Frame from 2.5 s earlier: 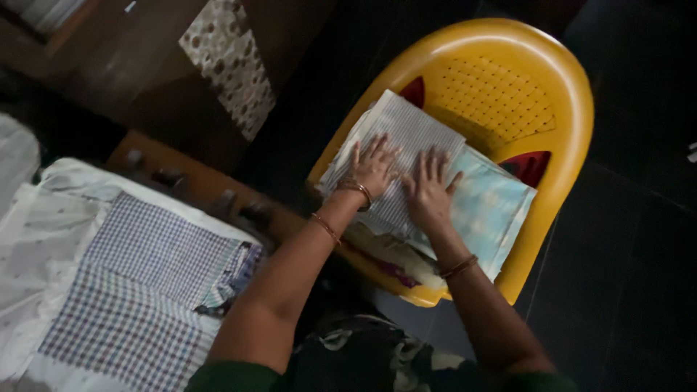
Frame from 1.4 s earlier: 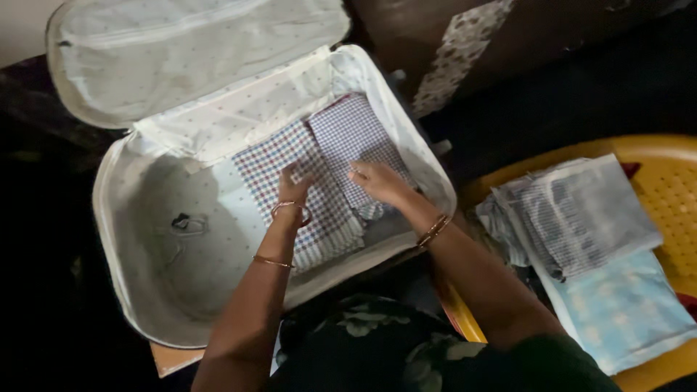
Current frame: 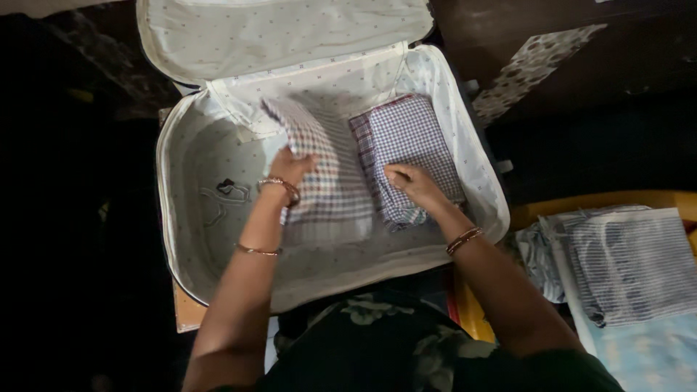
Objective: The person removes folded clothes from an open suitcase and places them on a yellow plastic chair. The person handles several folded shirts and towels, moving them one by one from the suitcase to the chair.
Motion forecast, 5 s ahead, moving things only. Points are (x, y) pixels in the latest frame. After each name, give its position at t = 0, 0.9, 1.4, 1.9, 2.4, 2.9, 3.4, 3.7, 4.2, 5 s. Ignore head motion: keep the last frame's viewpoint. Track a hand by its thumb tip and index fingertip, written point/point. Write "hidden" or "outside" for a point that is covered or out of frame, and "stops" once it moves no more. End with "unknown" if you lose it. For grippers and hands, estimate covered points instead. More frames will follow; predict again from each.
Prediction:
white towel with red and blue checks: (325, 174) (326, 200) (329, 198) (339, 177) (328, 190) (339, 180) (331, 193) (315, 200) (316, 204) (310, 205)
left hand: (318, 155)/(293, 142) (300, 193)/(290, 173) (306, 215)/(292, 190) (290, 192)/(274, 181) (290, 189)/(280, 192) (323, 191)/(327, 166) (325, 179)/(315, 163) (250, 158)/(289, 170) (294, 173)/(291, 166) (282, 189)/(240, 182)
right hand: (390, 177)/(385, 169) (388, 173)/(385, 166) (365, 166)/(377, 136) (387, 143)/(388, 134) (347, 176)/(342, 159) (383, 151)/(385, 140) (351, 179)/(348, 161) (327, 223)/(313, 207) (313, 219)/(308, 197) (328, 193)/(336, 179)

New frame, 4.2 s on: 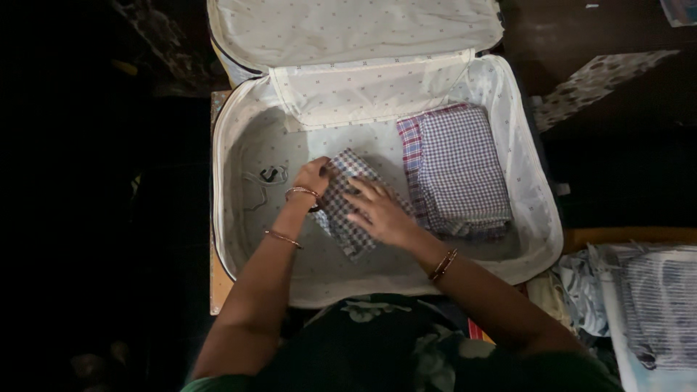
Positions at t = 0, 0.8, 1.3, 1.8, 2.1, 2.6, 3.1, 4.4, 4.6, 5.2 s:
white towel with red and blue checks: (353, 204) (346, 204) (350, 189) (410, 167) (495, 193) outside outside outside outside outside
left hand: (332, 171)/(329, 163) (318, 185)/(278, 174) (321, 169)/(306, 170) (358, 155)/(384, 155) (468, 187)/(451, 159) (693, 310)/(669, 233) outside outside (633, 233)/(648, 235) (440, 213)/(447, 189)
right hand: (349, 218)/(345, 195) (365, 194)/(372, 181) (361, 187)/(364, 178) (446, 183)/(445, 148) (525, 211)/(531, 180) outside outside outside outside (509, 201)/(515, 181)

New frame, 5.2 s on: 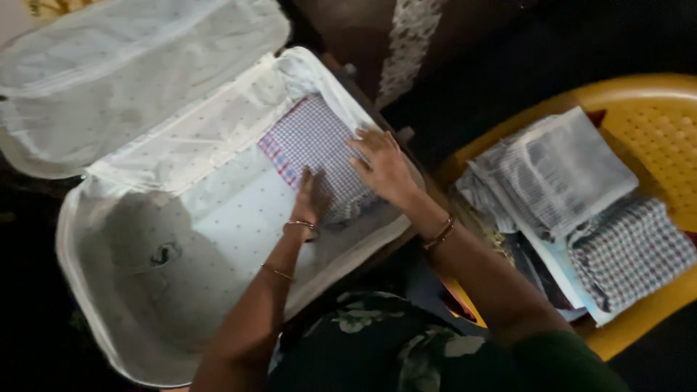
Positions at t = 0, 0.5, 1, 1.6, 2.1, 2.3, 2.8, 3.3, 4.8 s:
purple small-check towel: (325, 152) (332, 145) (316, 144) (312, 152) (269, 201) (274, 200) (272, 192) (268, 194) (257, 196)
red and blue plaid cloth: (281, 161) (281, 161) (281, 161) (272, 175) (210, 219) (205, 211) (126, 227) stops
left hand: (328, 195)/(320, 171) (310, 195)/(309, 185) (287, 203)/(286, 196) (298, 181)/(299, 181) (244, 225)/(242, 224) (233, 212)/(219, 209) (258, 204)/(251, 203) (242, 206)/(252, 208) (256, 235)/(250, 229)
right hand: (353, 159)/(349, 140) (319, 191)/(329, 139) (334, 146)/(328, 126) (307, 194)/(303, 152) (276, 172)/(278, 172) (298, 165)/(304, 155) (284, 189)/(297, 167) (279, 189)/(285, 165) (264, 179)/(274, 176)

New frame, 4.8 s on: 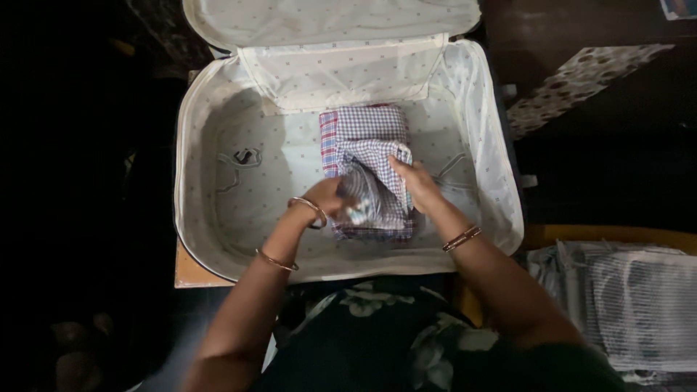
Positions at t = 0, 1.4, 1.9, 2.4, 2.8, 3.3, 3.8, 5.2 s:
left hand: (357, 202)/(350, 192) (364, 181)/(335, 162) (342, 169)/(337, 166) (343, 169)/(330, 149) (344, 165)/(326, 162) (358, 188)/(335, 175) (358, 185)/(348, 178) (372, 216)/(359, 215)
right hand: (392, 159)/(395, 160) (390, 160)/(388, 160) (387, 164)/(380, 163) (383, 170)/(376, 172) (357, 201)/(352, 202) (386, 168)/(400, 150) (365, 190)/(394, 153) (390, 168)/(388, 162)

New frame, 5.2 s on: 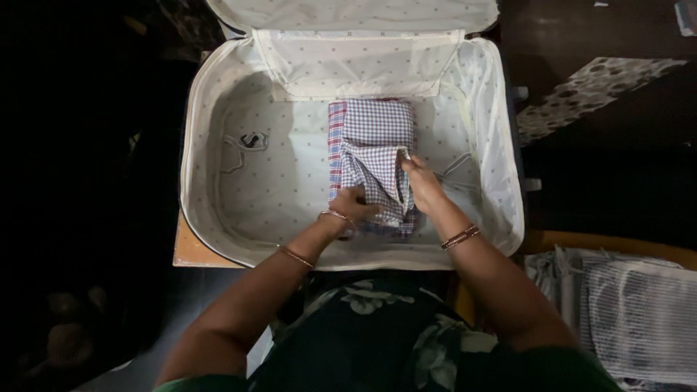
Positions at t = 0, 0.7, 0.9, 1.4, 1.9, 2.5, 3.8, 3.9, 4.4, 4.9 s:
purple small-check towel: (378, 161) (380, 158) (378, 158) (373, 161) (376, 160) (380, 154) (383, 169) (382, 170) (394, 136) (389, 160)
left hand: (381, 209)/(367, 207) (389, 201)/(373, 194) (385, 195)/(372, 196) (343, 187)/(337, 178) (365, 179)/(335, 151) (374, 154)/(364, 157) (352, 174)/(372, 153) (348, 174)/(367, 152) (345, 140)/(355, 122) (351, 195)/(367, 168)
right hand: (402, 162)/(400, 156) (408, 161)/(404, 152) (408, 159)/(403, 151) (374, 180)/(367, 177) (374, 180)/(373, 180) (397, 158)/(394, 165) (394, 182)/(397, 150) (397, 181)/(400, 155) (433, 158)/(435, 137) (423, 184)/(419, 177)

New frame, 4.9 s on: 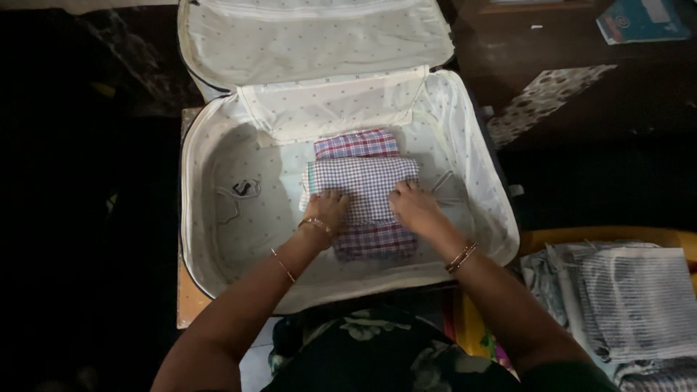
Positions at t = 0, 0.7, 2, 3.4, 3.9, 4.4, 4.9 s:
purple small-check towel: (362, 189) (367, 192) (578, 248) outside outside outside outside
left hand: (331, 228)/(343, 200) (339, 183)/(304, 162) (533, 225)/(525, 173) outside/(641, 382) (639, 381)/(618, 373) (672, 374)/(660, 306) outside
right hand: (398, 207)/(393, 201) (403, 186)/(424, 169) (667, 296)/(641, 259) outside outside outside outside

